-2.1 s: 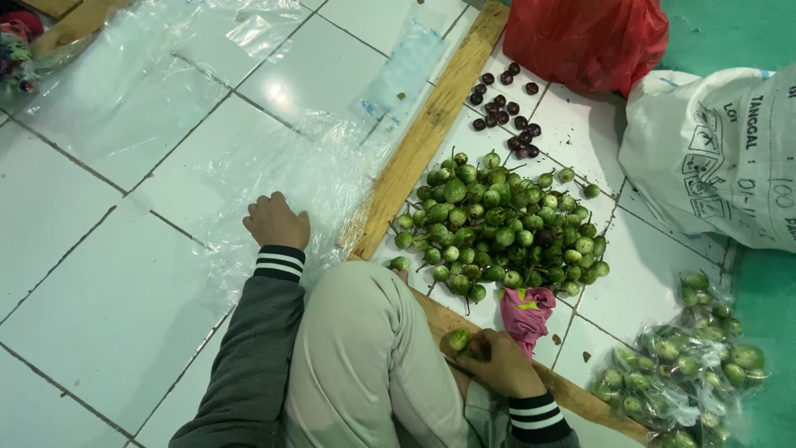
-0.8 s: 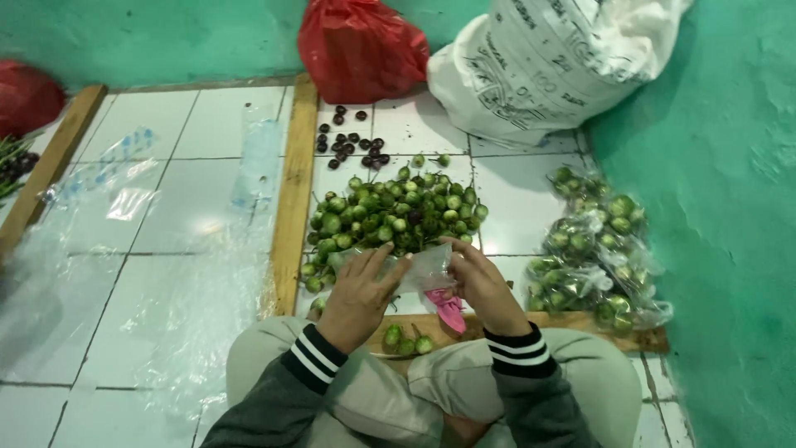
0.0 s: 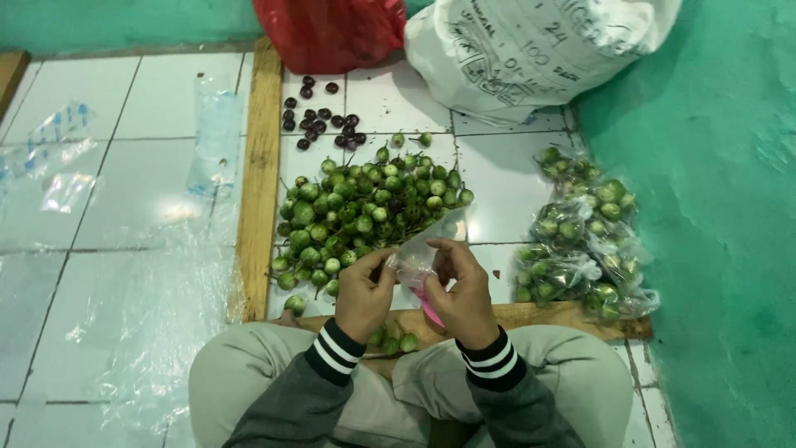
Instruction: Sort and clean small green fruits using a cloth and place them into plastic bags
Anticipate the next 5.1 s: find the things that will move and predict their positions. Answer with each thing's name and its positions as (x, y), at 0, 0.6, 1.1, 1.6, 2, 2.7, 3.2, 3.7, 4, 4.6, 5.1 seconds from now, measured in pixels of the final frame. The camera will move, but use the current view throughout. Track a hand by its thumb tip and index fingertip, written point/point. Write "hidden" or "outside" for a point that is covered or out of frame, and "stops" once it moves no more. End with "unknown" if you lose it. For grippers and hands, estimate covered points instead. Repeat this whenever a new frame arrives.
small clear plastic bag: (423, 251) (421, 255) (408, 262) (405, 270) (379, 251) (372, 252) (397, 276) (403, 276) (400, 276) (400, 275) (392, 279)
small green fruit: (376, 336) (376, 336) (376, 336) (376, 336) (376, 336) (361, 335) (403, 276) (398, 278) hidden hidden hidden
small green fruit: (408, 343) (408, 343) (408, 343) (408, 343) (408, 343) (408, 343) (408, 343) (408, 343) (408, 343) (404, 315) (399, 281)
left hand: (390, 259)/(401, 252) (406, 273)/(411, 266) (407, 278)/(396, 273) (396, 283)/(395, 272) (348, 245)/(358, 245) (348, 245)/(356, 235) (389, 262)/(400, 257) (388, 263)/(398, 258) (383, 263)/(392, 260) stops
right hand: (434, 275)/(427, 244) (430, 261)/(422, 268) (408, 279)/(416, 262) (427, 265)/(426, 251) (390, 321)/(398, 302) (354, 350)/(354, 330) (390, 279)/(401, 265) (396, 283)/(407, 261) (430, 258)/(425, 256) (405, 344)/(415, 331) (392, 299)/(398, 268)

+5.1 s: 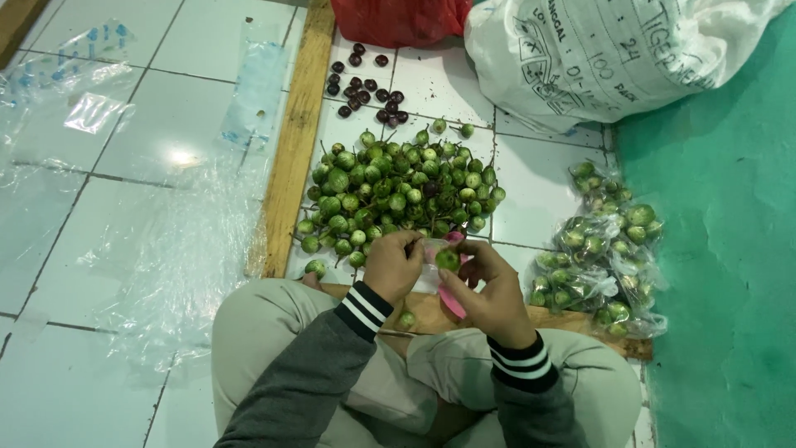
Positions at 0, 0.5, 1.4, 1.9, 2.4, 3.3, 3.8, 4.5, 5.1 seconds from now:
small clear plastic bag: (434, 256) (434, 264) (437, 264) (436, 265) (436, 269) (441, 270) (433, 272) (468, 257) (442, 277)
small green fruit: (405, 320) (405, 320) (430, 285) (447, 261) hidden hidden hidden hidden hidden
left hand: (420, 241)/(424, 241) (425, 245)/(430, 245) (424, 245)/(426, 244) (425, 244)/(429, 243) (426, 245)/(431, 246) (429, 266)/(441, 250) (427, 251)/(439, 239) (451, 275)/(457, 278) (439, 283)/(440, 282)
right hand: (439, 274)/(448, 246) (446, 269)/(445, 251) (389, 330)/(397, 319) (436, 268)/(441, 247) (438, 268)/(440, 261) (459, 265)/(454, 254) (438, 275)/(434, 268) (496, 239)/(489, 242) (457, 276)/(454, 280)

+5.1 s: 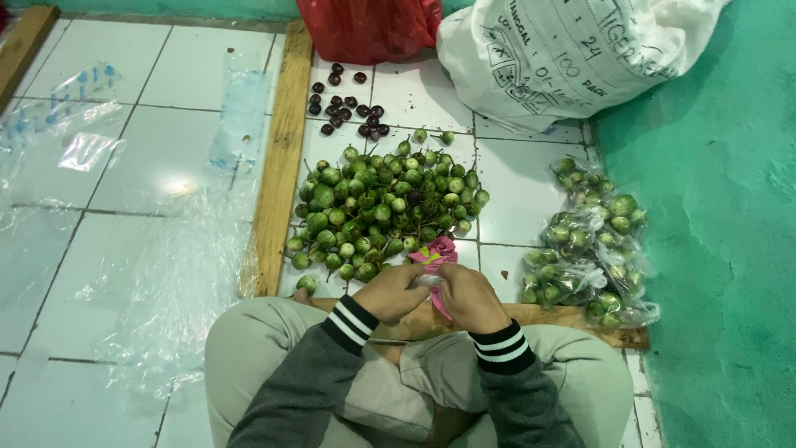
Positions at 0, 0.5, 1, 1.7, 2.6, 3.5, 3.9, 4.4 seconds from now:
small clear plastic bag: (429, 283) (431, 272) (423, 288) (425, 262) (430, 269) (416, 270) (480, 258) (593, 252)
left hand: (426, 288)/(428, 288) (423, 263)/(435, 256) (433, 288)/(441, 287) (418, 263)/(427, 252) (433, 255)/(435, 250) (420, 249)/(419, 256) (479, 227)/(488, 237) (593, 245)/(569, 236)
right hand: (445, 280)/(443, 285) (436, 264)/(433, 287) (428, 278)/(417, 278) (426, 269)/(427, 246) (440, 259)/(446, 243) (429, 271)/(428, 255) (484, 253)/(493, 247) (618, 242)/(628, 238)

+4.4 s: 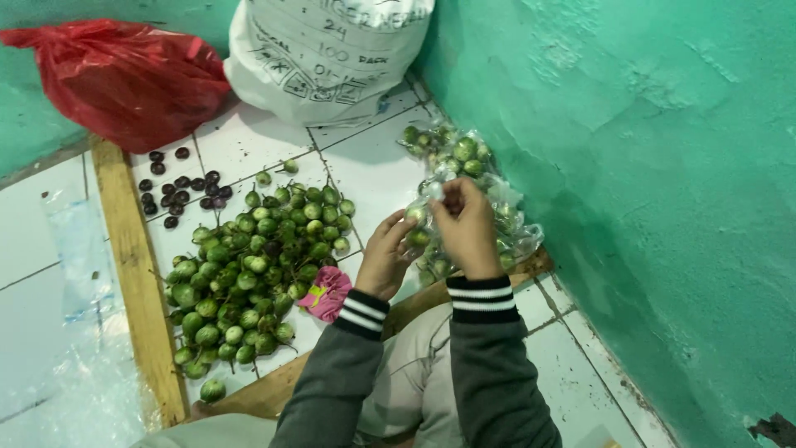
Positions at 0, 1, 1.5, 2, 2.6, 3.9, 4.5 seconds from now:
small clear plastic bag: (423, 221) (476, 203) stops
pink cloth with yellow trim: (326, 294) (326, 294) (292, 301) (300, 313) (239, 335) (193, 318) (193, 345)
small green fruit: (284, 332) (284, 332) (265, 337) hidden hidden (243, 281) (239, 315)
left hand: (417, 216)/(409, 212) (384, 286)/(383, 278) (280, 346)/(272, 344) (292, 350)/(282, 344) (279, 324)/(273, 308) (257, 286)/(247, 272) (273, 318)/(263, 294)
right hand: (433, 203)/(440, 195) (354, 242)/(363, 219) (315, 331)/(319, 308) (337, 316)/(333, 305) (273, 305)/(285, 302) (294, 236)/(267, 256) (248, 296)/(247, 293)

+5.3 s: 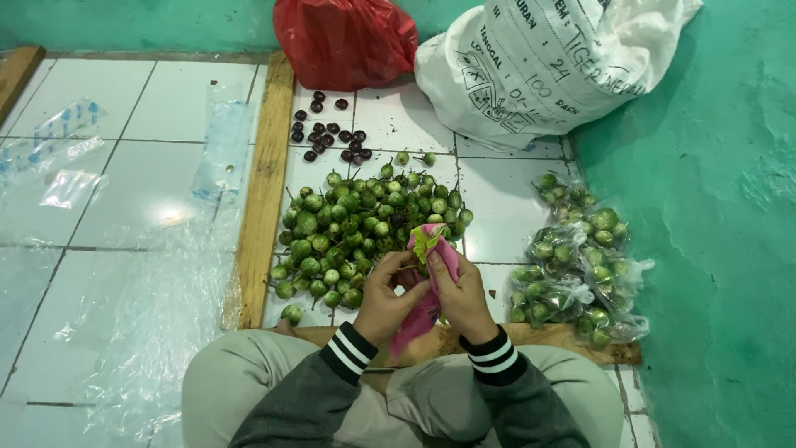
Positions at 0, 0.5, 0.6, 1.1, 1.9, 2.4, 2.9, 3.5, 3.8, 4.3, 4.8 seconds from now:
pink cloth with yellow trim: (425, 274) (426, 267) (428, 262) (419, 273) (420, 270) (420, 275) (423, 276) (424, 278) (427, 272) (434, 254) (450, 268)
small green fruit: (419, 265) (418, 265) (415, 263) (413, 262) (411, 259) hidden hidden hidden hidden hidden (409, 288)
left hand: (430, 278)/(423, 258) (408, 257)/(417, 257) (405, 255)/(411, 251) (401, 257)/(410, 254) (403, 254)/(408, 256) (406, 257)/(410, 262) (411, 260)/(415, 261) (410, 260)/(415, 256) (419, 266)/(417, 256) (423, 285)/(412, 250) (406, 275)/(418, 276)
right hand: (424, 247)/(414, 255) (450, 234)/(421, 260) (459, 229)/(420, 254) (425, 257)/(416, 278) (428, 247)/(414, 261) (415, 257)/(408, 271) (431, 253)/(419, 278) (433, 258)/(422, 284) (435, 257)/(424, 284) (415, 264)/(432, 231) (456, 245)/(457, 244)

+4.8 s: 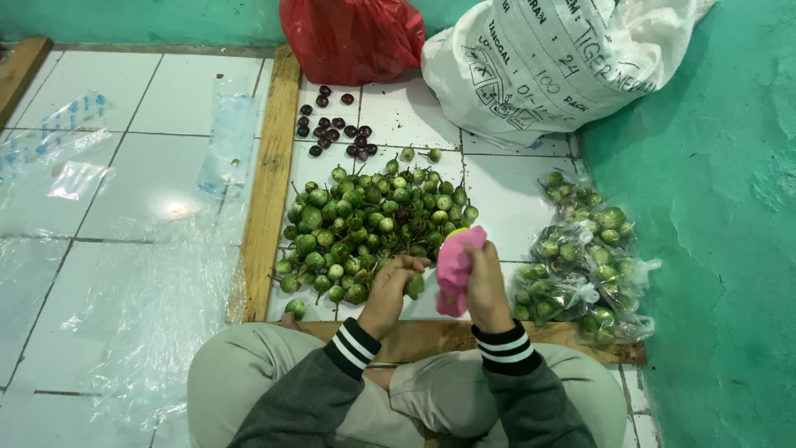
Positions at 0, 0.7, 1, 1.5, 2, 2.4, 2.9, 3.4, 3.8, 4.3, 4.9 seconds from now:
pink cloth with yellow trim: (456, 265) (427, 280) (438, 274) (406, 270) (436, 274) (470, 293) (482, 307) (440, 302) (434, 293) (442, 300) (425, 308)
small green fruit: (414, 285) (403, 275) (398, 271) (398, 277) (399, 282) hidden hidden hidden (407, 362) stops
left hand: (411, 271)/(424, 273) (413, 260)/(411, 263) (385, 248)/(413, 247) (412, 249)/(429, 257) (388, 263)/(409, 266) (404, 334)/(396, 339) (412, 323)/(391, 320) (423, 290)/(424, 306) (403, 277)/(410, 284) (443, 288)/(441, 301) (420, 268)/(413, 258)
right hand: (463, 243)/(464, 242) (413, 269)/(420, 262) (425, 262)/(436, 246) (395, 270)/(395, 261) (437, 246)/(429, 266) (482, 249)/(465, 253) (498, 263)/(476, 264) (456, 275)/(449, 300) (466, 262)/(458, 294) (433, 269)/(446, 296) (414, 290)/(414, 289)

